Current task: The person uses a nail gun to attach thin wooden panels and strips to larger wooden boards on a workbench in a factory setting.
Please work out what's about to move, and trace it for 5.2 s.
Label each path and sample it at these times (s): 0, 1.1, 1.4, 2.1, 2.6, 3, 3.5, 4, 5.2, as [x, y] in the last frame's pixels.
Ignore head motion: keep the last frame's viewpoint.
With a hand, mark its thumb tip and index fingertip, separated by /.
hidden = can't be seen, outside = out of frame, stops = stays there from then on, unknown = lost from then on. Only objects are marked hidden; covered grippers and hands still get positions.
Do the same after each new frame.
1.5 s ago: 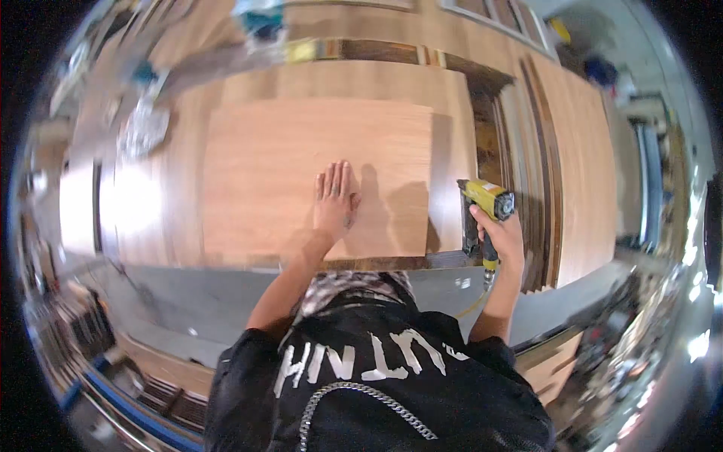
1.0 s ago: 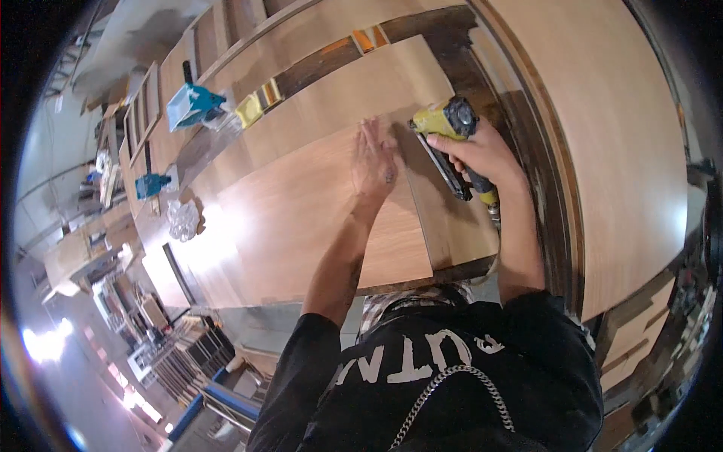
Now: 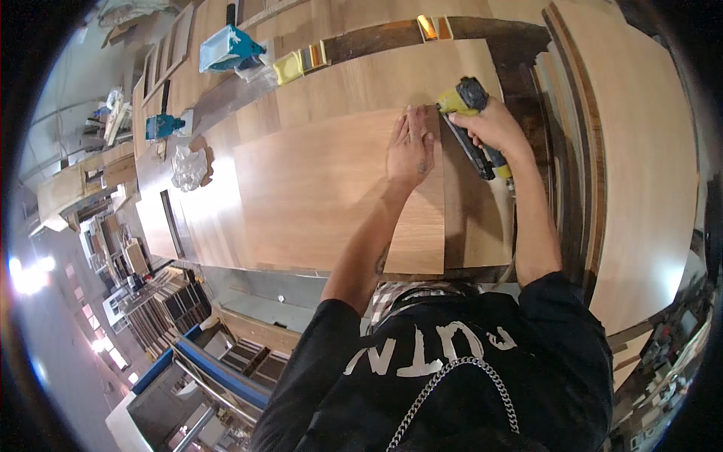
yellow pneumatic nail gun: [469, 115] [514, 136] [514, 136] [514, 136] [514, 136] [514, 136] [520, 118] [469, 366] [300, 265]
light wooden panel with edge strips: [339, 192] [347, 190] [355, 185] [347, 225] [341, 227] [311, 249] stops
left hand: [430, 134]/[415, 107] [283, 252]/[263, 245] [280, 245]/[261, 239] [283, 277]/[274, 270] [286, 269]/[291, 259] [275, 278]/[289, 265] [274, 294]/[275, 295] [282, 241]/[281, 235] [313, 266]/[328, 242]
right hand: [456, 120]/[468, 123] [481, 260]/[503, 246] [479, 254]/[503, 244] [495, 294]/[498, 283] [480, 288]/[483, 274] [501, 271]/[529, 269] [512, 134]/[538, 112] [476, 352]/[488, 349] [312, 258]/[302, 262]

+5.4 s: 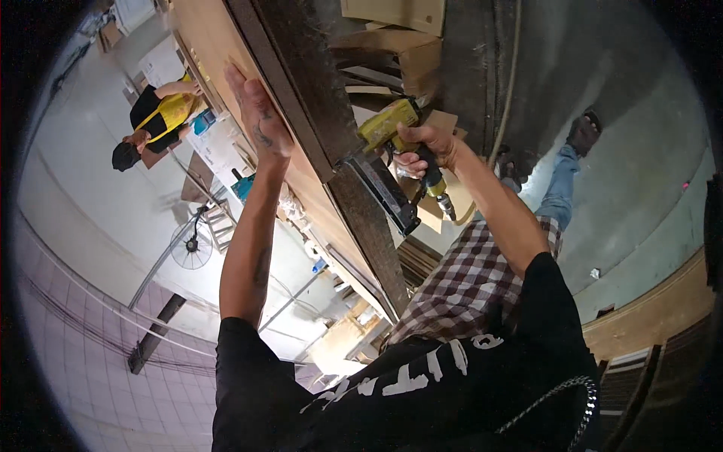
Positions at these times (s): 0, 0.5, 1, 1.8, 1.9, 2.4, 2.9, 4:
left hand: [253, 95]/[239, 64] [245, 96]/[242, 66] [243, 86]/[237, 62] [241, 86]/[239, 60] [240, 90]/[234, 60] [242, 91]/[262, 53] [243, 87]/[240, 60] [286, 232]/[252, 209]
right hand: [399, 128]/[407, 152] [399, 131]/[413, 159] [404, 119]/[410, 152] [400, 126]/[417, 159] [398, 127]/[416, 160] [398, 133]/[416, 166] [398, 142]/[408, 173] unknown

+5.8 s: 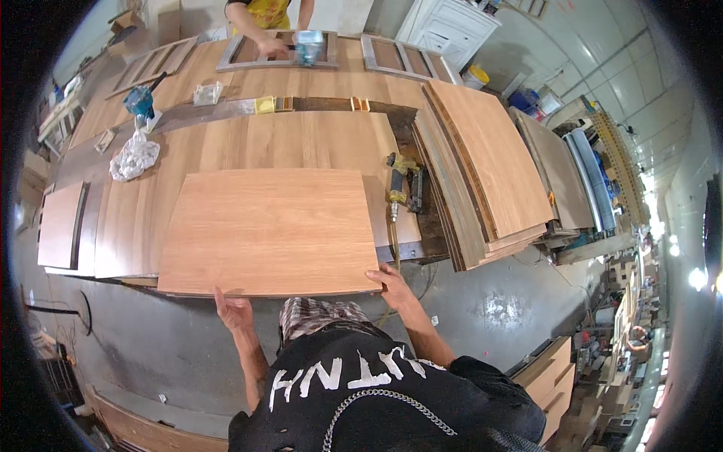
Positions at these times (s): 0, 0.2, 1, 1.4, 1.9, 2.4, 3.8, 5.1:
yellow pneumatic nail gun: [402, 181] [402, 181] [402, 181] [402, 181] [402, 181] [402, 181] [404, 326] [354, 307]
light wooden panel with edge strips: [271, 231] [268, 236] [270, 229] [275, 231] [301, 229] [292, 236] [285, 190] [307, 165]
left hand: [214, 291]/[218, 275] [232, 288]/[229, 277] [178, 282]/[176, 273] [157, 270]/[161, 240] [216, 302]/[205, 282] [262, 337]/[266, 320] [282, 263]/[306, 244] [352, 232]/[393, 223]
right hand: [370, 272]/[368, 267] [382, 272]/[378, 265] [395, 251]/[392, 252] [417, 241]/[413, 243] [427, 201]/[421, 203] [398, 165]/[398, 169] [383, 333]/[386, 328] [339, 302]/[369, 293]

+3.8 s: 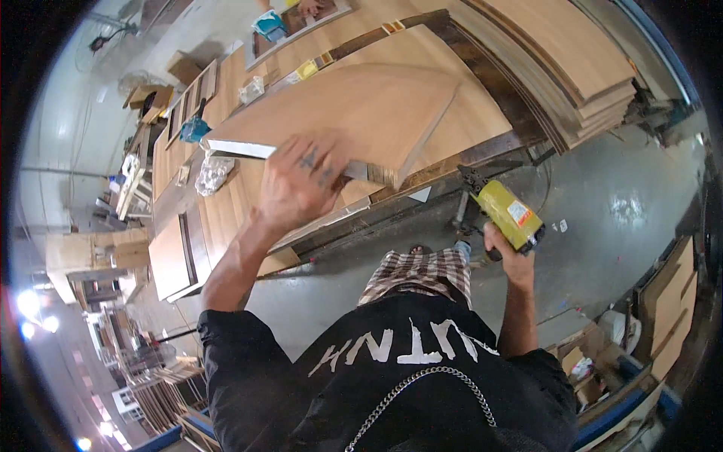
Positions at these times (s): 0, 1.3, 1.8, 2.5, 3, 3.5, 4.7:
yellow pneumatic nail gun: [502, 212] [443, 208] [429, 206] [448, 212] [479, 147] [486, 77] [492, 100]
light wooden panel with edge strips: [350, 119] [355, 87] [350, 92] [352, 95] [385, 133] [385, 133] [357, 129]
left hand: [343, 175]/[352, 146] [388, 114]/[418, 85] [383, 118]/[424, 93] [380, 118]/[422, 95] [319, 70]/[288, 39] [349, 291]/[358, 296] [377, 235]/[369, 231]
right hand: [487, 230]/[491, 223] [420, 199]/[447, 179] [405, 199]/[419, 185] [428, 206]/[453, 191] [478, 140]/[480, 144] [483, 89]/[498, 81] [445, 58]/[449, 60]

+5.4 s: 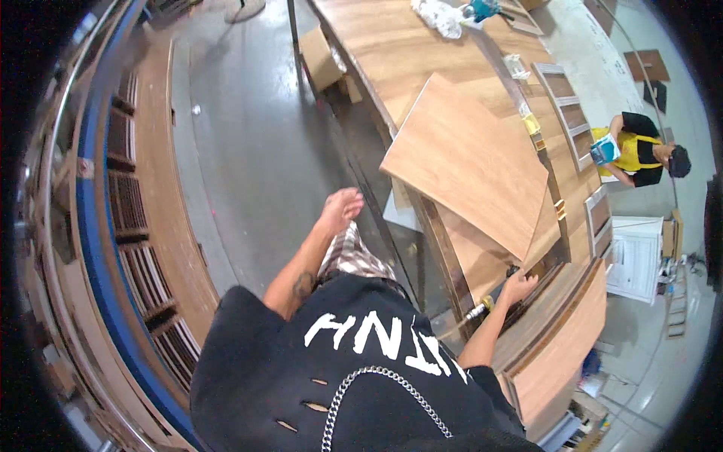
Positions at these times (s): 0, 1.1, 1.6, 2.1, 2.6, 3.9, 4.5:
yellow pneumatic nail gun: [506, 288] [506, 288] [506, 288] [506, 285] [511, 275] [424, 107] [419, 119]
light wooden panel with edge strips: [472, 164] [467, 166] [479, 149] stops
left hand: [351, 192]/[355, 190] [336, 117]/[329, 128] [329, 124]/[321, 135] [275, 127]/[264, 136] [316, 126]/[306, 136] [308, 141]/[310, 134] [296, 144]/[297, 139]
right hand: [524, 269]/[537, 274] [424, 205]/[423, 206] [436, 176]/[432, 175] [492, 283]/[507, 296] [513, 278]/[510, 281] [422, 120]/[427, 132] [419, 132]/[426, 144]

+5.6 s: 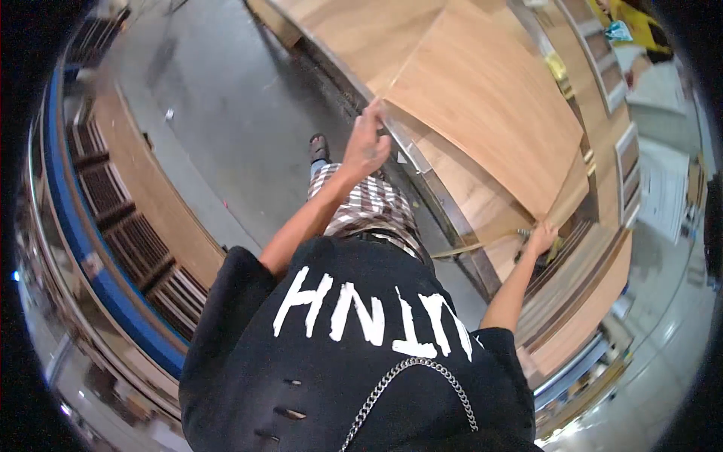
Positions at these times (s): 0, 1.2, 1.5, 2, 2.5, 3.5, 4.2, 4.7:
yellow pneumatic nail gun: [540, 246] [540, 246] [540, 246] [540, 246] [540, 246] [333, 197] [338, 164] [332, 149]
light wooden panel with edge strips: [491, 107] [495, 106] [475, 109] [479, 125] [479, 125] [441, 77] [433, 118] [434, 125]
left hand: [381, 137]/[379, 101] [411, 149]/[401, 123] [388, 165]/[378, 136] [332, 138]/[330, 122] [383, 106]/[396, 103] [364, 82]/[354, 58] [354, 131]/[357, 127] [346, 142]/[351, 133]
right hand: [540, 222]/[555, 222] [559, 208]/[556, 211] [551, 210]/[548, 211] [517, 219]/[537, 229] [474, 231]/[475, 241] [315, 188]/[322, 185] [329, 169]/[318, 162] [333, 164]/[321, 149]

